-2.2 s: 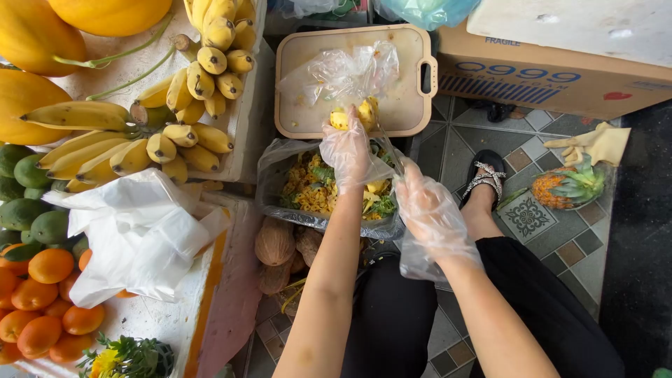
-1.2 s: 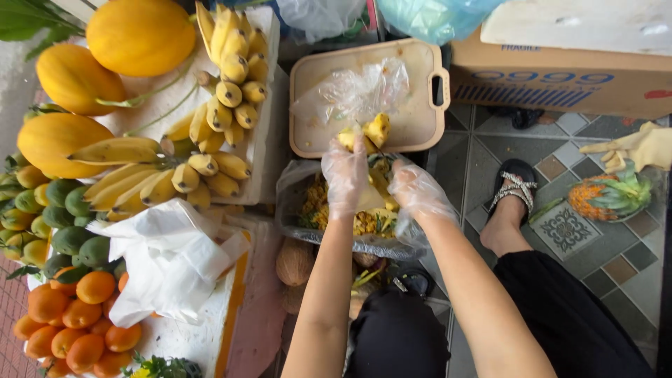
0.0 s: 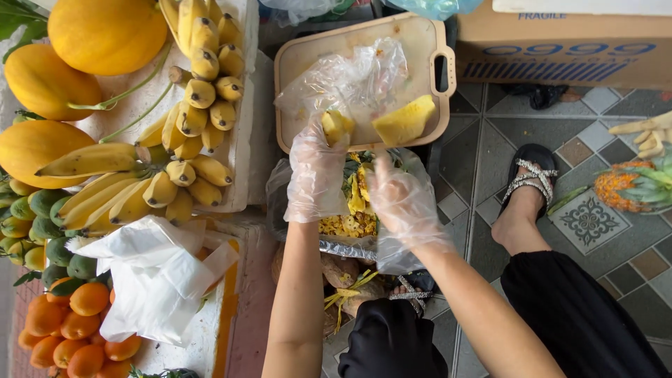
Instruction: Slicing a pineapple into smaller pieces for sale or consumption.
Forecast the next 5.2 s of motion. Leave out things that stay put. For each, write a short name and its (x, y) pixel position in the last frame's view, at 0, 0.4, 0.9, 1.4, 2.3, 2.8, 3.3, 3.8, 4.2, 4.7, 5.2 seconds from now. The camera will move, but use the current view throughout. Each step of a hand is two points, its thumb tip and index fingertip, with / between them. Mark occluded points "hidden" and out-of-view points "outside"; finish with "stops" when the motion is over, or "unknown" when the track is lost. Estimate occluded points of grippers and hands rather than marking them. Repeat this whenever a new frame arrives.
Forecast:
knife: (357, 124) (338, 122) (357, 146) (417, 232) (398, 234) (395, 232) (437, 195) (461, 184) (462, 179) (458, 176) (464, 196)
peeled pineapple chunk: (336, 126) (339, 123) (336, 127) (323, 215) hidden hidden hidden hidden hidden hidden hidden
large pineapple wedge: (404, 121) (404, 121) (404, 121) (404, 121) (404, 121) (404, 121) (404, 121) (404, 121) (394, 116) (380, 130) (389, 212)
small pineapple slice: hidden hidden (352, 119) (340, 149) (340, 149) (340, 149) (340, 149) (340, 149) (340, 149) (340, 149) (352, 145)
left hand: (347, 131)/(336, 119) (336, 136)/(335, 113) (348, 132)/(329, 105) (323, 223)/(316, 197) unknown
right hand: (372, 176)/(380, 149) (364, 175)/(367, 159) (370, 179)/(373, 175) (449, 254)/(456, 250) (433, 265)/(432, 267) (435, 265)/(434, 267) (454, 242)/(469, 236) (474, 242)/(486, 215) (485, 242)/(495, 208) (471, 232)/(484, 197) (470, 239)/(484, 200)

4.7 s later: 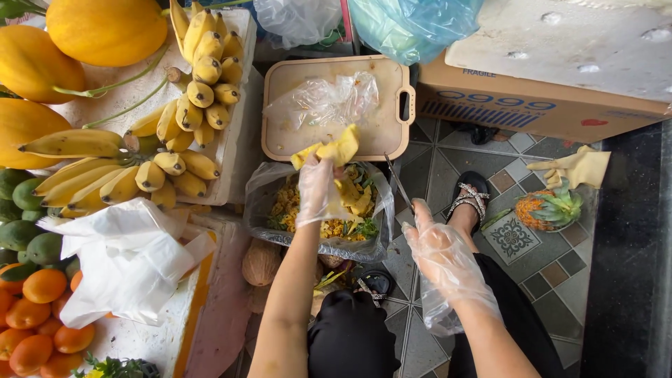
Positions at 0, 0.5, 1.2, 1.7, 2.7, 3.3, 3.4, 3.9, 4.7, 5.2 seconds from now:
knife: (400, 184) (404, 200) (468, 155) (530, 163) (544, 165) (342, 180) (342, 175) (346, 176) (331, 239) (342, 241)
whole pineapple: (546, 209) (546, 209) (546, 209) (524, 193) (360, 273) (298, 242) (293, 246) (302, 223) (292, 227) (294, 234)
large pineapple wedge: (340, 147) (354, 220) stops
left hand: (334, 157)/(330, 148) (314, 168)/(306, 132) (462, 221)/(463, 207) (544, 213)/(548, 188) (366, 250)/(375, 241) (313, 201)/(313, 190) (319, 219)/(311, 195) (310, 262)/(255, 207) (310, 257)/(271, 210) (289, 253)/(280, 218)
right hand: (409, 229)/(420, 202) (409, 234)/(420, 205) (464, 221)/(487, 190) (508, 221)/(545, 190) (501, 226)/(520, 202) (311, 224)/(341, 200) (312, 217)/(344, 192) (321, 213)/(355, 189) (349, 246)/(353, 233) (361, 237)/(367, 232)

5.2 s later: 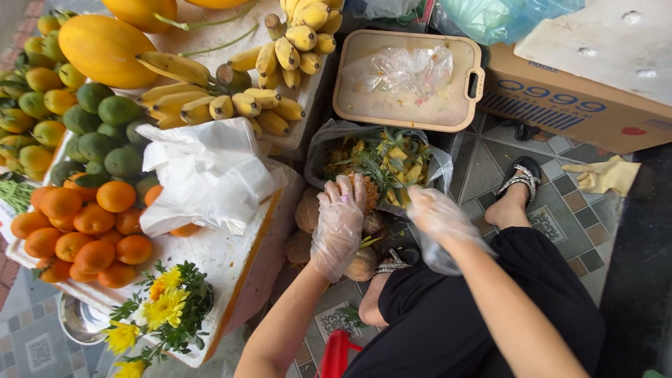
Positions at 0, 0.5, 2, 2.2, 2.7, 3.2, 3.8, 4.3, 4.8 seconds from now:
knife: (393, 208) hidden (380, 199) (382, 198) (367, 192) (372, 195) (378, 200) (365, 194) (371, 180)
left hand: (353, 208)/(353, 172) (352, 205)/(356, 175) (345, 185)/(345, 191) (343, 188)/(346, 188) (337, 178)/(347, 186) (327, 178)/(336, 183) (368, 212)/(331, 173) (366, 211)/(336, 189) (368, 217)/(342, 185)
right hand: (414, 205)/(418, 203) (384, 194)/(388, 198) (403, 247)/(403, 237) (395, 230)/(396, 225) (390, 238)/(390, 217) (377, 200)/(375, 201) (407, 233)/(409, 230) (400, 236)/(400, 208) (384, 211)/(398, 215)

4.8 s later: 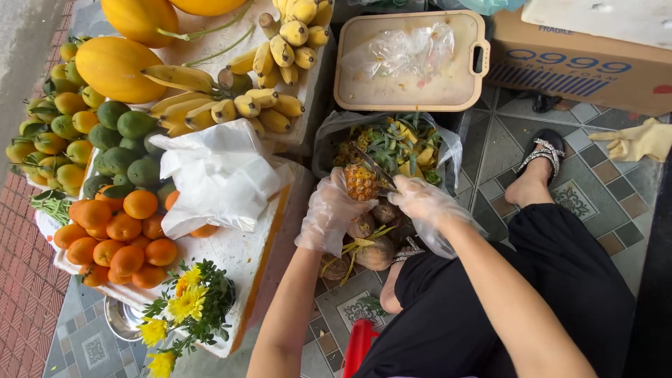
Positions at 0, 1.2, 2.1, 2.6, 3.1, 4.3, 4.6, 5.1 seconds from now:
knife: (374, 167) (391, 173) (373, 179) (363, 182) hidden (384, 190) (372, 176) (364, 176)
left hand: (374, 203)/(346, 174) (379, 198)/(360, 166) (376, 206)/(350, 160) (375, 198)/(346, 162) (371, 192)/(345, 160) (390, 195)/(349, 150) (374, 188)/(343, 166) (367, 192)/(338, 170)
right hand: (389, 196)/(403, 199) (397, 192)/(403, 196) (398, 186)/(396, 182) (397, 225)/(401, 201) (383, 180)/(384, 182) (399, 197)/(400, 193) (400, 211)/(405, 215) (398, 214)/(396, 190)

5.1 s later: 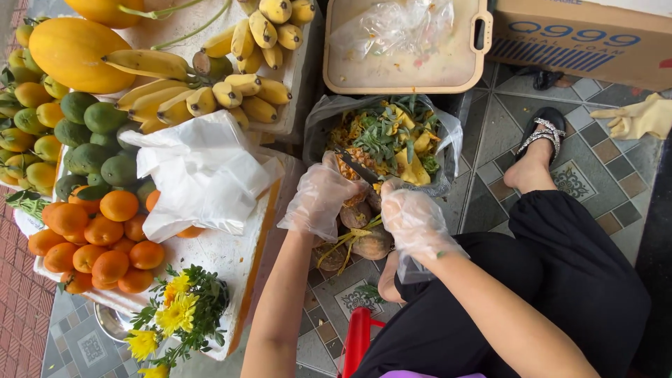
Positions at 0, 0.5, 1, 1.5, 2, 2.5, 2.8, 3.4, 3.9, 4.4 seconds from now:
knife: (360, 170) (366, 158) (375, 179) (371, 179) (368, 180) (362, 155) (378, 171) (384, 176) (403, 143) (379, 111)
whole pineapple: (354, 168) (348, 175) (351, 180) (364, 167) (339, 165) (348, 168) (357, 179) (361, 174) (360, 172) (367, 180)
left hand: (364, 188)/(332, 164) (358, 187)/(330, 169) (359, 178)/(337, 162) (385, 184)/(338, 144) (350, 173)/(319, 159) (360, 182)/(330, 156) (370, 194)/(333, 157) (371, 201)/(340, 152) (380, 195)/(334, 159) (390, 201)/(345, 182)
right hand: (397, 211)/(394, 184) (381, 189)/(392, 193) (405, 216)/(407, 199) (399, 187)/(395, 188) (397, 223)/(401, 203) (387, 186)/(388, 182) (384, 190)/(388, 187) (396, 200)/(407, 193) (392, 178)/(398, 179) (387, 162)/(404, 141)

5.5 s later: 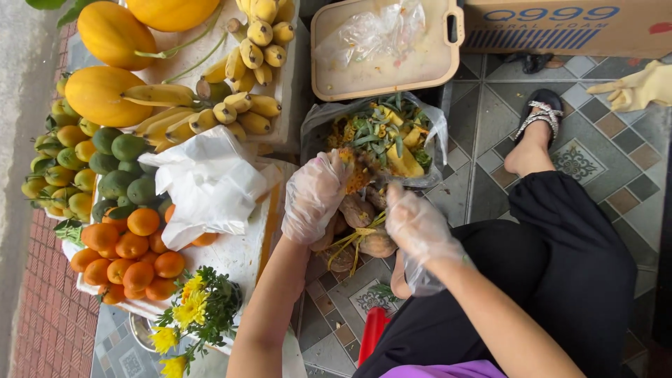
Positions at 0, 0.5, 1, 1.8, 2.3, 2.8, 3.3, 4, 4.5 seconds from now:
knife: (372, 168) (362, 178) hidden hidden (357, 177) (358, 174) (359, 171) (359, 160) (372, 138)
left hand: (346, 169)/(334, 157) (345, 181)/(341, 170) (347, 179)/(340, 167) (342, 180)/(335, 170) (338, 172)/(336, 166) (343, 171)/(331, 171) (340, 175)/(331, 173) (343, 185)/(333, 179) (327, 161)/(317, 169)
right hand: (393, 192)/(397, 224) (396, 219)/(398, 193) (371, 181)/(369, 178) (383, 182)/(383, 182) (384, 217)/(386, 203) (381, 184)/(379, 185) (385, 207)/(383, 180) (387, 201)/(378, 174) (384, 171)/(388, 183)

